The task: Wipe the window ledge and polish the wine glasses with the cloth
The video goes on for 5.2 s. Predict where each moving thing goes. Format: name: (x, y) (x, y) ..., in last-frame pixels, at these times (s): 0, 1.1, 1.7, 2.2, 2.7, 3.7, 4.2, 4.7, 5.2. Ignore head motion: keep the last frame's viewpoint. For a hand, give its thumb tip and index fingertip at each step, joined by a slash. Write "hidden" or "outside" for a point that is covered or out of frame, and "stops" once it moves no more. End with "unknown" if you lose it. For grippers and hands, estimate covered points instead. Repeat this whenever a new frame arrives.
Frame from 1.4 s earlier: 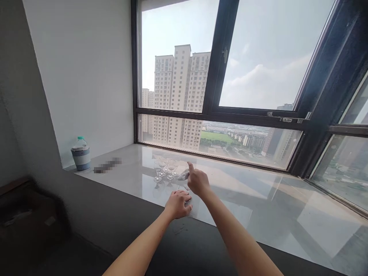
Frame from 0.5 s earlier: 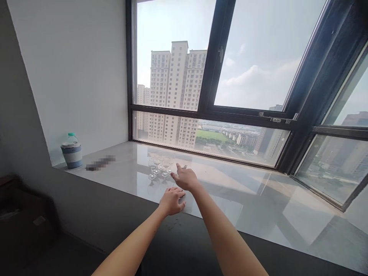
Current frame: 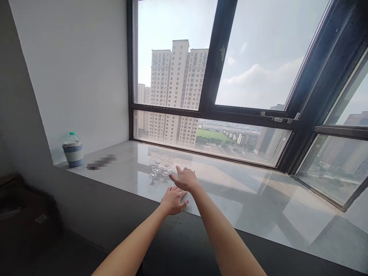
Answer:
grey cloth: (187, 170) hidden hidden hidden hidden (196, 183) (186, 199) (198, 182) (196, 190)
left hand: (188, 201)/(187, 194) (188, 200)/(188, 193) (188, 200)/(188, 193) (186, 200)/(187, 193) (186, 200)/(184, 193) (184, 195)/(185, 187) (183, 192)/(184, 182) (186, 194)/(186, 185) unknown
right hand: (170, 175)/(177, 167) (168, 175)/(179, 162) (169, 175)/(180, 162) (175, 176)/(182, 163) (183, 176)/(185, 165) (209, 176)/(211, 171) (190, 187)/(191, 178) (191, 185)/(197, 175) (173, 189)/(180, 171)

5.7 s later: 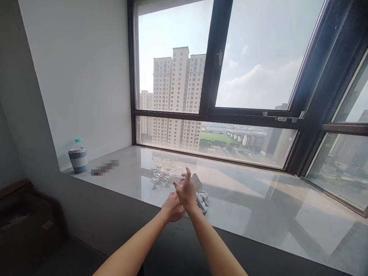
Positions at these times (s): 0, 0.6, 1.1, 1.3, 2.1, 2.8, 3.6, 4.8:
clear wine glass: (182, 186) (227, 184) (234, 186) (234, 184) (230, 181) stops
right hand: (177, 183)/(186, 168) (219, 175)/(234, 169) (226, 177)/(241, 173) (226, 175)/(241, 172) (234, 193)/(239, 185) (234, 208)/(233, 199) (234, 208)/(234, 201) (232, 206)/(232, 201)

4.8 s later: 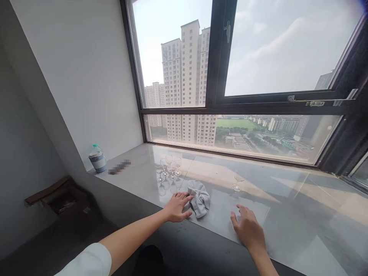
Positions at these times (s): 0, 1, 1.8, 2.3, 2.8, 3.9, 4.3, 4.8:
grey cloth: (198, 199) (192, 194) (221, 203) (220, 204) stops
clear wine glass: (160, 179) (160, 179) (160, 179) (160, 179) (160, 179) (167, 184) (180, 190) (185, 191)
left hand: (192, 215)/(194, 197) (189, 210)/(193, 197) (187, 206)/(189, 195) (188, 207)/(189, 198) (171, 186)/(173, 187) (169, 189)/(167, 191) (181, 199)/(179, 201) (185, 201)/(184, 202)
right hand: (234, 212)/(236, 207) (196, 200)/(199, 190) (214, 207)/(219, 195) (214, 206)/(220, 196) stops

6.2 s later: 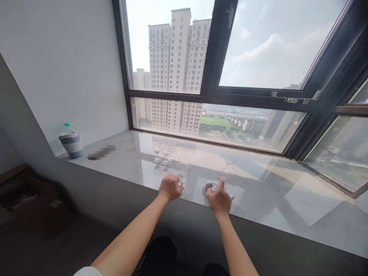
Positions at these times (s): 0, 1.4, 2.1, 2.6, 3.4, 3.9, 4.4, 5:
grey cloth: (212, 190) (189, 164) (183, 165) (184, 167) (183, 165) (183, 161) (183, 157) (180, 177)
clear wine glass: (182, 173) (180, 180) (180, 180) (180, 181) (179, 181) (177, 179) (176, 178) (172, 179)
left hand: (181, 183)/(179, 184) (180, 185)/(179, 182) (180, 184)/(179, 182) (180, 183)/(180, 180) (180, 183)/(182, 172) (179, 183)/(181, 172) (177, 182)/(180, 180) (178, 178)/(179, 174)
right hand: (213, 186)/(219, 178) (175, 164)/(180, 151) (170, 165)/(177, 155) (170, 163)/(177, 156) (168, 166)/(175, 157) (170, 164)/(170, 162) (198, 155)/(195, 151) (180, 172)/(182, 167)

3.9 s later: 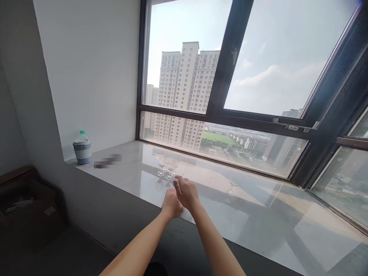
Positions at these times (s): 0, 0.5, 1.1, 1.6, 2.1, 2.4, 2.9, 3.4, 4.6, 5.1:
grey cloth: (190, 178) (190, 174) (184, 195) (194, 205) stops
clear wine glass: (181, 196) (180, 195) (176, 195) (180, 196) (185, 197) (190, 200) (200, 197) (205, 197) (197, 204) (196, 204)
left hand: (183, 201)/(185, 188) (181, 199)/(183, 197) (182, 195)/(183, 190) unknown
right hand: (176, 180)/(176, 177) (205, 174)/(201, 169) (185, 189)/(187, 184) (179, 203)/(193, 181) (179, 201)/(192, 184) (184, 203)/(199, 186) (192, 198)/(207, 182) (193, 196)/(213, 179) (189, 201)/(198, 182) (190, 205)/(198, 180)

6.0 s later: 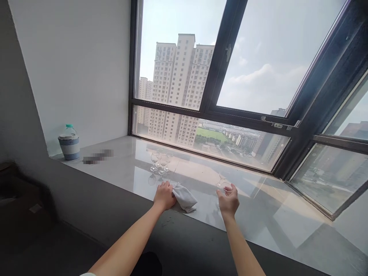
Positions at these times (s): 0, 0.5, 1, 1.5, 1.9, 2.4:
right hand: (218, 188)/(231, 183) (221, 186)/(232, 183) (221, 183)/(232, 182) stops

